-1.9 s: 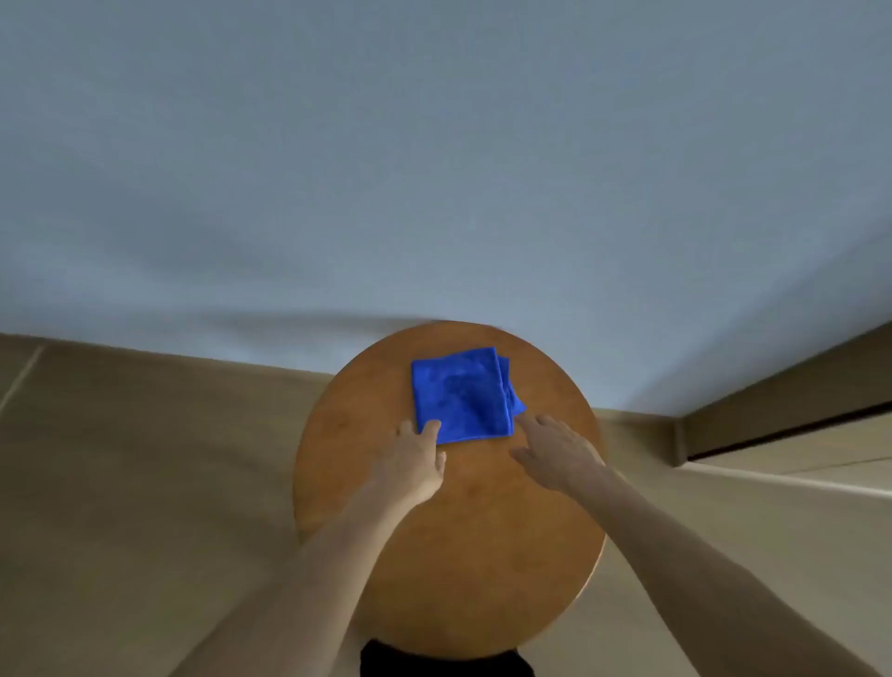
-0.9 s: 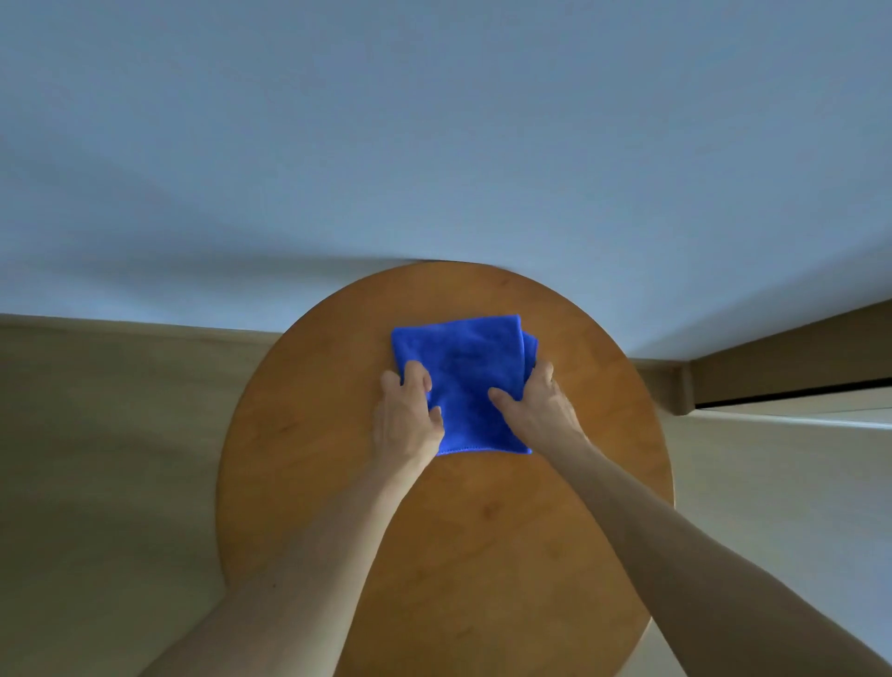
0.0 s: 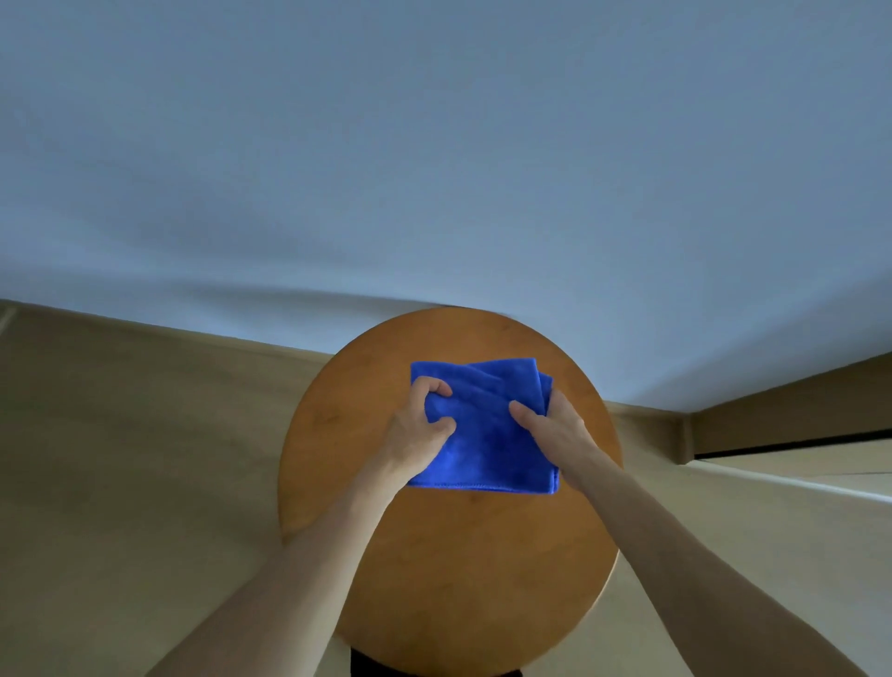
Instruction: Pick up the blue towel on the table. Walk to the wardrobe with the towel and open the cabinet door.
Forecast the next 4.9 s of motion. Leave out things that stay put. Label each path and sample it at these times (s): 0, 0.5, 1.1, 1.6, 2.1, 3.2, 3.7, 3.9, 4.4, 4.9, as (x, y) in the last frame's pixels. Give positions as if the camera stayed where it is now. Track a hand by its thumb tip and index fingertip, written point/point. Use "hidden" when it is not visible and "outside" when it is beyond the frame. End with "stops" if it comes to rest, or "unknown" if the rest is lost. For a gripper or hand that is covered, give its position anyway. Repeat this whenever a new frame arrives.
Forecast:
blue towel: (482, 426) (353, 441) outside outside outside outside outside outside outside outside
left hand: (443, 423)/(451, 396) (305, 417)/(298, 388) outside outside outside outside outside outside outside outside
right hand: (509, 402)/(524, 400) (389, 372)/(408, 380) outside outside outside outside outside outside outside outside

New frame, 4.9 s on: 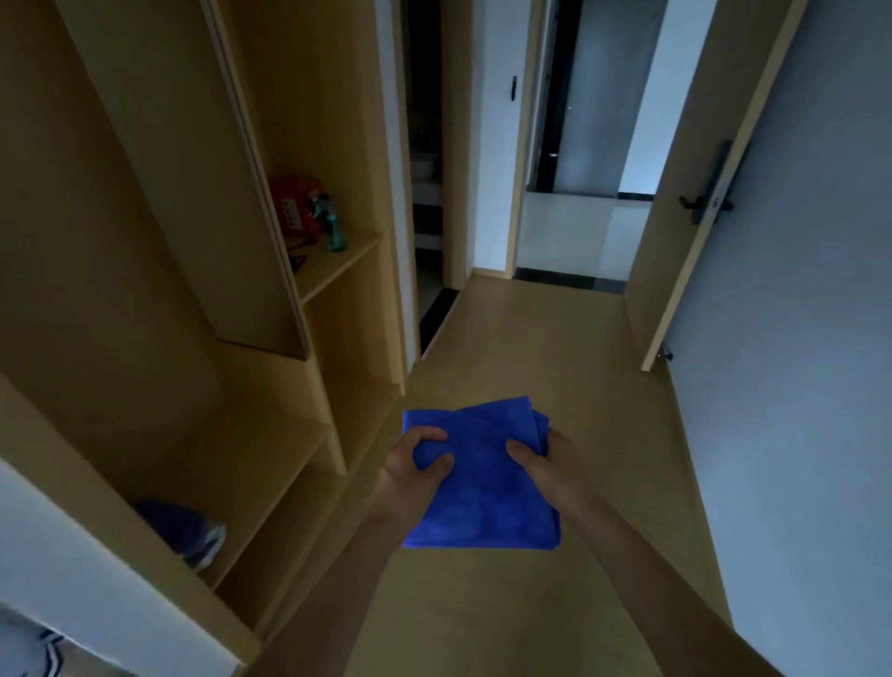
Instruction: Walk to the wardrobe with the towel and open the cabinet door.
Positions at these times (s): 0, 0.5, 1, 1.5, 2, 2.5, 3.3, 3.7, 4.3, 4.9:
blue towel: (479, 476) (457, 369) (413, 302) (378, 271) (320, 273) (290, 254) (293, 234) (314, 236) (353, 236) (377, 232)
tall framed mirror: (192, 181) (192, 181) (192, 181) (192, 181) (192, 181) (192, 181) (183, 148) (207, 145) (242, 142) (258, 145)
left hand: (452, 450)/(447, 435) (434, 352)/(431, 341) (391, 290)/(389, 281) (354, 262)/(350, 255) (285, 257)/(282, 250) (256, 221)/(260, 218) (261, 194)/(261, 197) (286, 195)/(285, 199) (327, 198)/(329, 203) (351, 197)/(350, 202)
right hand: (508, 440)/(506, 438) (476, 343)/(476, 347) (426, 279)/(426, 283) (378, 252)/(382, 255) (318, 252)/(325, 257) (293, 227)/(286, 230) (261, 188)/(253, 195) (283, 190)/(276, 198) (324, 190)/(319, 200) (349, 185)/(339, 197)

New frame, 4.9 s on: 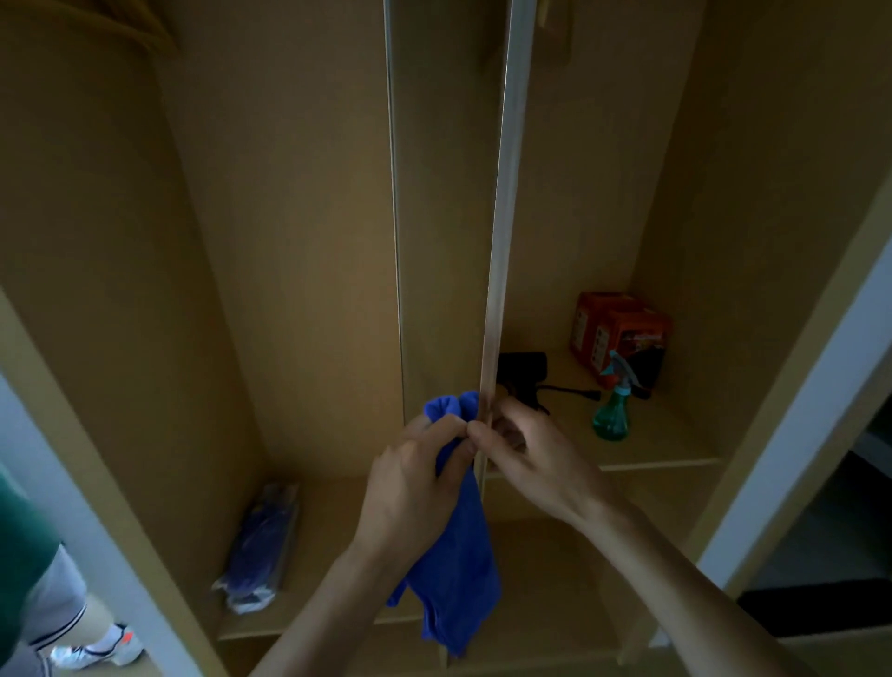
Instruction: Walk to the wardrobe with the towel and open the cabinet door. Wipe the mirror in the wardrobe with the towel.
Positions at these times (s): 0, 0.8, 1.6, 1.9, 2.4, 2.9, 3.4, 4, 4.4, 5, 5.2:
blue towel: (457, 547) (450, 501) (356, 453) (354, 443) (354, 428) (345, 432) (354, 452) (438, 476) (463, 446) (490, 412) (487, 411)
tall framed mirror: (446, 279) (463, 277) (447, 253) (445, 248) (445, 246) (444, 245) (445, 254) stops
left hand: (471, 440)/(474, 444) (450, 387)/(446, 366) (335, 344)/(305, 333) (325, 337)/(307, 326) (329, 326)/(313, 306) (328, 330)/(313, 306) (348, 346)/(339, 321) (447, 367)/(441, 318) (451, 367)/(446, 383) (422, 325)/(442, 347) (423, 343)/(388, 323)
right hand: (472, 421)/(468, 422) (548, 390)/(548, 409) (570, 347)/(564, 361) (565, 341)/(562, 354) (548, 348)/(552, 333) (542, 349)/(557, 319) (515, 361)/(539, 318) (447, 388)/(441, 385) (494, 438)/(493, 407) (515, 398)/(503, 372) (514, 370)/(501, 354)

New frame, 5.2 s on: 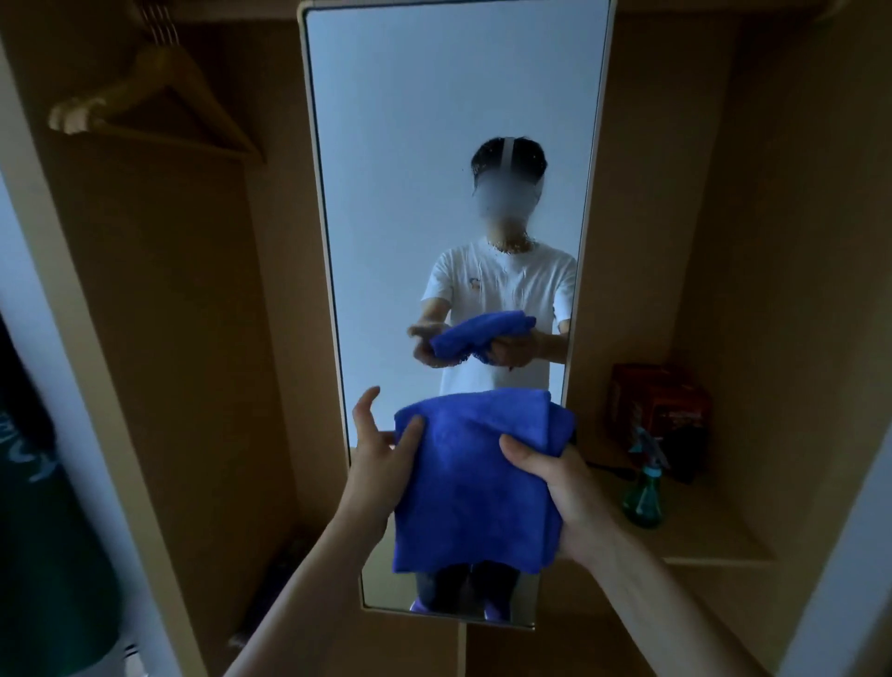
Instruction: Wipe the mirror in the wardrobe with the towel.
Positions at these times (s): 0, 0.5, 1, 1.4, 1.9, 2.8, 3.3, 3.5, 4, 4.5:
blue towel: (474, 482) (456, 390) (418, 341) (399, 285) (405, 238) (359, 63) (344, 85) (342, 147) (348, 53) (366, 133)
tall framed mirror: (454, 332) (454, 332) (454, 332) (454, 332) (454, 332) (467, 267) (465, 279) (462, 280) (463, 290) (465, 299)
left hand: (419, 411)/(392, 390) (445, 366)/(413, 337) (401, 312)/(393, 280) (386, 231)/(380, 198) (386, 173)/(377, 156) (318, 84)/(327, 79) (297, 103)/(329, 122) (276, 107)/(326, 133) (296, 121)/(315, 145) (308, 130)/(331, 147)
right hand: (494, 442)/(491, 426) (472, 395)/(466, 372) (408, 318)/(417, 311) (383, 271)/(390, 237) (378, 203)/(391, 198) (344, 46)/outside (341, 79)/(314, 22) (354, 160)/(325, 116) (348, 48)/outside (368, 140)/(345, 92)

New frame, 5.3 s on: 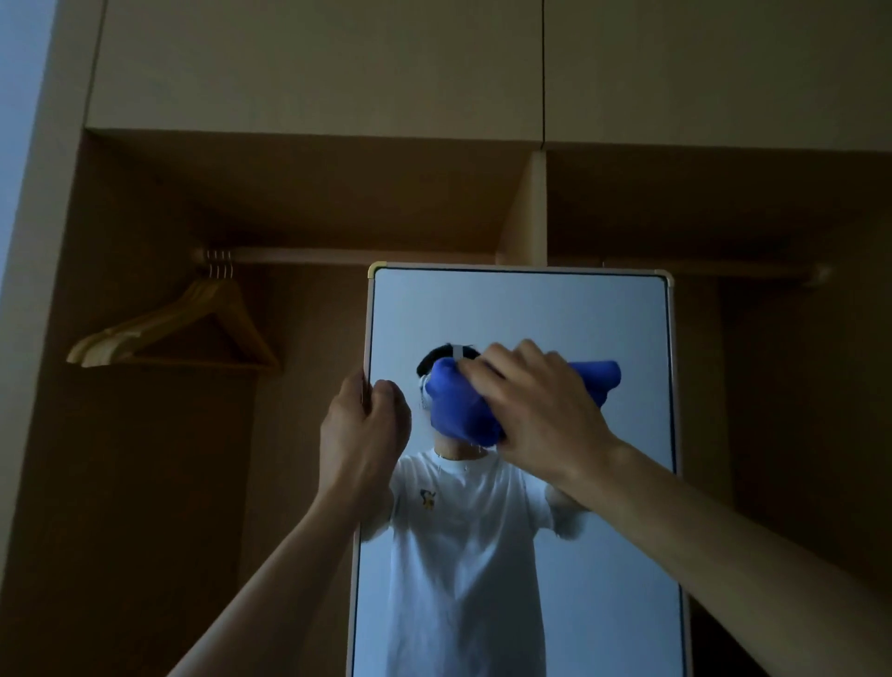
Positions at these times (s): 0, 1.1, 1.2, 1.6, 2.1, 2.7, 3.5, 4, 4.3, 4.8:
blue towel: (485, 401) (553, 390) (566, 361) (598, 316) (609, 381) (636, 382) (633, 346) (535, 338) (434, 342) (400, 344)
left hand: (379, 382)/(386, 401) (407, 402)/(358, 378) (409, 404)/(358, 378) (413, 404)/(354, 378) (415, 406)/(355, 378) (416, 406)/(354, 378) (402, 394)/(364, 369) (382, 392)/(364, 367) (369, 387)/(364, 365) (357, 386)/(364, 362)
right hand: (488, 419)/(472, 374) (549, 402)/(529, 347) (562, 360)/(547, 309) (598, 305)/(588, 257) (602, 378)/(590, 322) (638, 360)/(641, 322) (633, 310)/(671, 288) (530, 300)/(563, 278) (428, 309)/(458, 263) (389, 302)/(424, 273)

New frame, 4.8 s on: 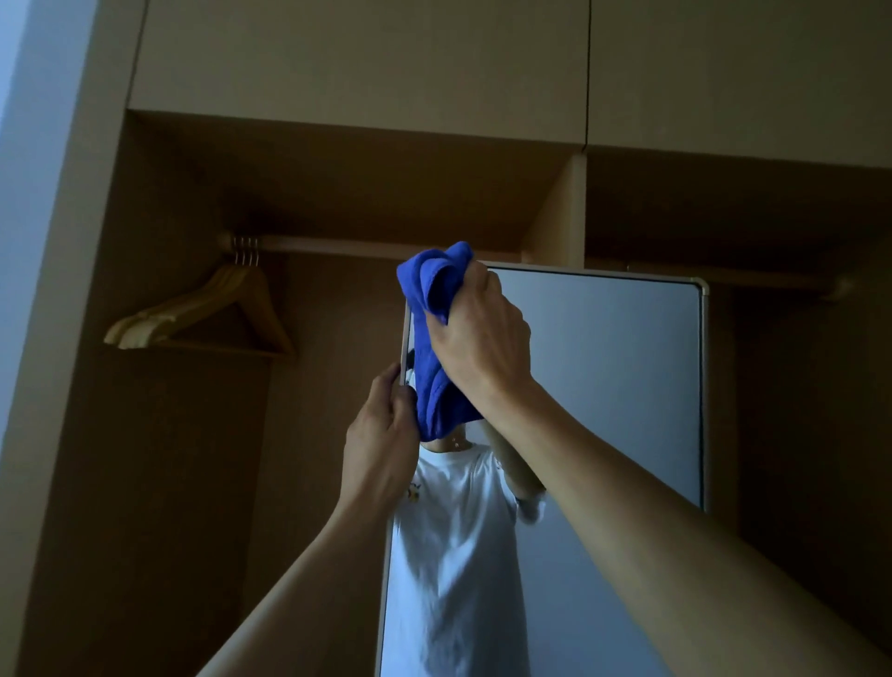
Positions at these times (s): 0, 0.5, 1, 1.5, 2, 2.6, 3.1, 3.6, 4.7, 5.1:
blue towel: (439, 339) (579, 331) (657, 346) (498, 360) (453, 360) (442, 486) (469, 382) (491, 499) (547, 516) (585, 392)
tall framed mirror: (544, 561) (546, 562) (544, 574) (547, 572) (545, 562) (534, 572) (539, 575) (544, 571) (550, 584) (555, 587)
left hand: (397, 379)/(400, 355) (421, 387)/(403, 356) (421, 396)/(396, 357) (393, 393)/(397, 361) (385, 430)/(415, 418) (372, 418)/(420, 434) (375, 429)/(413, 443) (390, 453)/(409, 434) (419, 483)/(388, 445) (436, 489)/(392, 450)
right hand: (431, 297)/(466, 269) (582, 290)/(608, 270) (661, 316)/(702, 286) (497, 332)/(519, 283) (452, 355)/(437, 314) (446, 498)/(414, 451) (474, 388)/(456, 335) (502, 494)/(471, 448) (557, 511)/(524, 467) (586, 396)/(571, 344)

